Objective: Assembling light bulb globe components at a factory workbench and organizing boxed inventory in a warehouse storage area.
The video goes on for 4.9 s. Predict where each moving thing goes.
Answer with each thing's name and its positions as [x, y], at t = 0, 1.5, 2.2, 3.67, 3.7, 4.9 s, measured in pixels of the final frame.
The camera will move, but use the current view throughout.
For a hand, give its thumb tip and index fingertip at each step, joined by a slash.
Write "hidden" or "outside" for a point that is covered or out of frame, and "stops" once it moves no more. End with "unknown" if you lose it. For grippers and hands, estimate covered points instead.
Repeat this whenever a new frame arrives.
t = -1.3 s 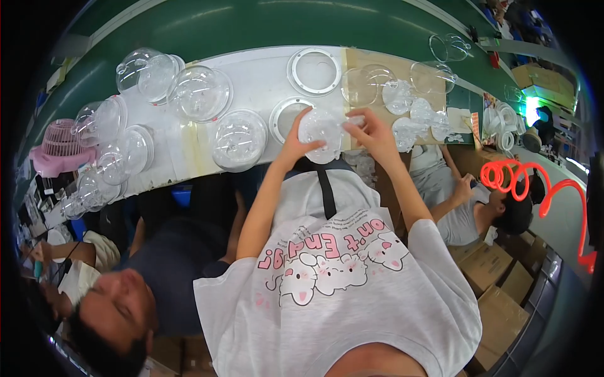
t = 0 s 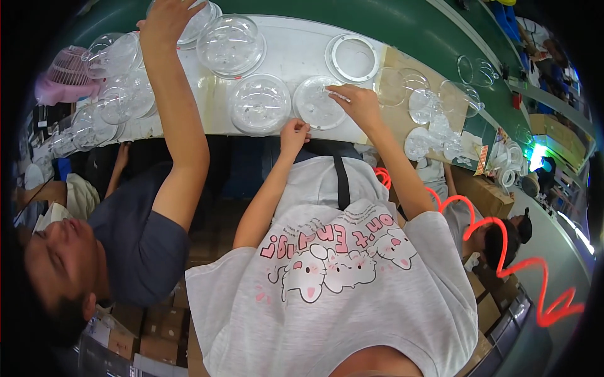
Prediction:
right hand: [332, 96]/[331, 90] [336, 101]/[333, 94] [340, 101]/[338, 94] [346, 103]/[341, 97] stops

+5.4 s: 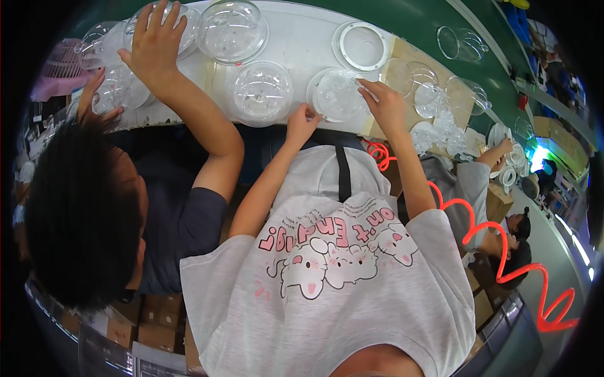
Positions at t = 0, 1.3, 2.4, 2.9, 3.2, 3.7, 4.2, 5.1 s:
clear plastic insert with round base: [337, 94] [335, 93] [314, 86] stops
left hand: [320, 116]/[312, 113] [319, 115]/[312, 114] [301, 103]/[299, 105] [297, 100]/[293, 102] [273, 96]/[273, 90] [246, 100]/[244, 92] [246, 102]/[241, 94] [281, 95]/[267, 75]
right hand: [362, 91]/[360, 82] [350, 92]/[344, 84] [399, 106]/[405, 98] [416, 98]/[416, 93] [398, 95]/[397, 88] [395, 94]/[392, 89] [394, 101]/[390, 95] [477, 102]/[476, 92]

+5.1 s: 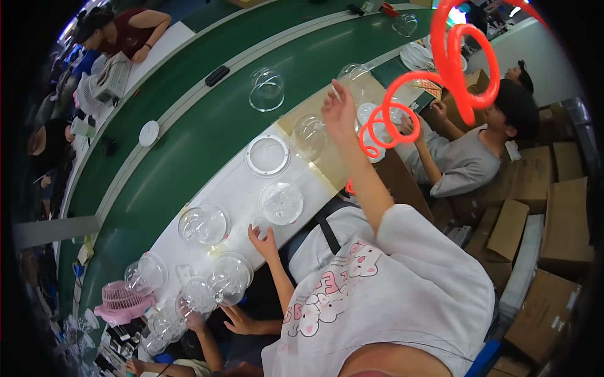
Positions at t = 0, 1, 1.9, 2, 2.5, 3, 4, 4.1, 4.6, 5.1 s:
clear dome cover with knob: [267, 90] [267, 90] [243, 102] [237, 101] [257, 195] [248, 222] [252, 219] [253, 219] [254, 216] [258, 212]
left hand: [268, 228]/[249, 225] [286, 222]/[253, 219] [297, 220]/[260, 214] [293, 224]/[256, 219] [283, 222]/[246, 226] [284, 225]/[250, 232] [279, 220]/[252, 223] stops
right hand: [342, 90]/[333, 86] [341, 60]/[335, 62] [250, 81]/[256, 71] [254, 78]/[260, 69] [275, 173]/[269, 164] [262, 207]/[254, 201] [262, 213]/[256, 204] [263, 213]/[258, 204] [263, 212]/[260, 202] [264, 211]/[263, 198]

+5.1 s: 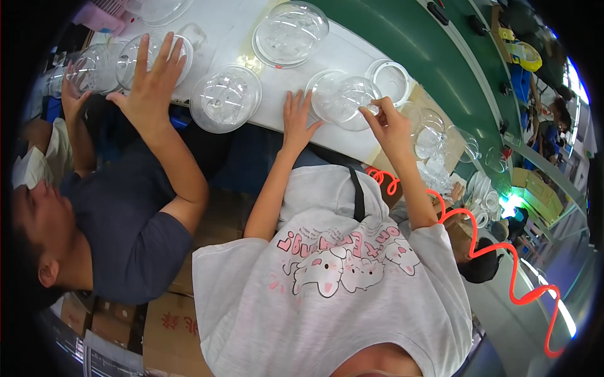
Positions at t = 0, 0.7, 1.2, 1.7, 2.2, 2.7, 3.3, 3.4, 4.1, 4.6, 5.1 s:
clear plastic insert with round base: [332, 96] [332, 96] [332, 96] [333, 97] [322, 68] [310, 48] stops
white plastic base ring: [330, 96] [330, 96] [330, 96] [331, 98] [319, 69] [310, 51] stops
clear dome cover with knob: [348, 102] [349, 100] [350, 101] [336, 101] [328, 68] [314, 45] stops
white plastic base ring: [388, 83] [388, 83] [388, 83] [388, 83] [388, 83] [388, 83] [388, 83] [388, 83] [360, 100] [369, 100] [369, 100]
clear plastic insert with round base: [429, 143] [429, 143] [429, 143] [429, 143] [429, 143] [429, 143] [429, 143] [429, 143] [433, 145] [452, 138] [380, 115]
assembled clear globe with white base: [290, 35] [290, 35] [290, 35] [282, 36] [256, 14] [253, 9] stops
left hand: [324, 121]/[312, 92] [323, 120]/[313, 91] [324, 124]/[311, 92] [305, 83]/[302, 60] [280, 68]/[260, 48] [300, 106]/[288, 86] [350, 110]/[359, 89] [362, 110]/[378, 92] [338, 121]/[347, 109] [418, 168]/[433, 130] [371, 111]/[365, 82]
right hand: [362, 111]/[375, 107] [363, 108]/[377, 106] [353, 139]/[379, 117] [328, 122]/[357, 100] [317, 97]/[347, 73] [334, 86]/[353, 63] [438, 140]/[440, 140] [437, 143]/[438, 142] [436, 151]/[440, 154] [467, 158]/[466, 160] [399, 110]/[403, 97]

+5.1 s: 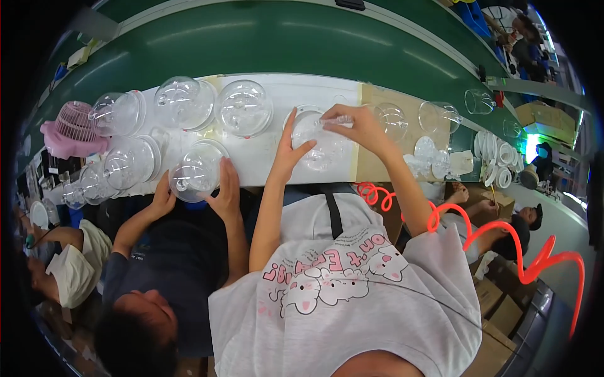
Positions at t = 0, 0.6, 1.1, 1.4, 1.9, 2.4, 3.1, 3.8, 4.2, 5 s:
clear plastic insert with round base: [319, 139] [359, 119] [331, 132] [322, 137] [311, 139] [311, 139] [313, 140] stops
left hand: [313, 139]/[299, 114] [300, 140]/[289, 127] [288, 149]/[284, 139] [294, 151]/[288, 140] [294, 152]/[290, 141] [295, 150]/[289, 139] [294, 150]/[288, 140] [292, 150]/[287, 141] [291, 150]/[285, 143] [296, 148]/[290, 140]
right hand: [332, 127]/[331, 112] [385, 112]/[386, 112] [352, 117]/[356, 115] [335, 125]/[339, 118] [323, 129]/[326, 124] [321, 131]/[325, 126] [322, 132]/[324, 126] [324, 132]/[326, 128] [326, 129]/[329, 125] [326, 127]/[328, 121]

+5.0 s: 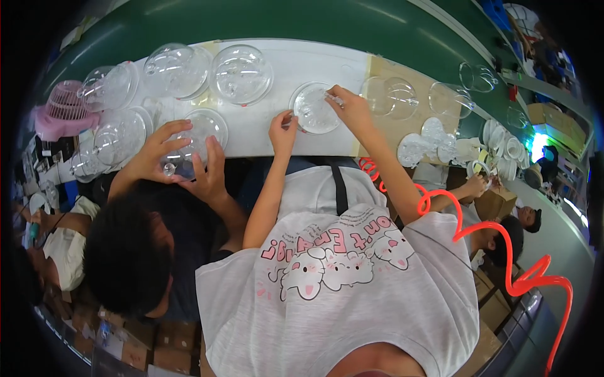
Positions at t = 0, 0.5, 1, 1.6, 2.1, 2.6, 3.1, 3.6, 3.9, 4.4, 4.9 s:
white plastic base ring: [314, 107] [319, 107] [319, 107] [319, 107] [319, 107] [319, 107] [319, 107] [321, 107] [321, 106] [320, 107] [285, 112]
clear plastic insert with round base: [317, 107] [321, 107] [321, 107] [321, 107] [321, 107] [321, 107] [321, 107] [323, 109] [323, 107] [324, 109] [286, 114]
clear dome cover with knob: [391, 98] [391, 98] [398, 97] [338, 108] [330, 108] [330, 108] [331, 108] [332, 110] [331, 109] [325, 109] [282, 114]
left hand: [297, 118]/[290, 110] [294, 116]/[287, 110] [293, 118]/[290, 111] [296, 118]/[295, 109] [295, 118]/[296, 110] [295, 119]/[296, 111] [299, 120]/[299, 105] [303, 127]/[300, 104] [307, 128]/[299, 104] [297, 127]/[294, 106] [267, 136]/[259, 122]
right hand: [330, 98]/[333, 93] [412, 94]/[426, 93] [422, 99]/[433, 105] [357, 110]/[371, 106] [340, 109]/[355, 105] [340, 103]/[356, 106] [342, 104]/[358, 106] [337, 109]/[353, 110] [338, 109]/[355, 110] [352, 107]/[343, 109] [316, 103]/[313, 109]

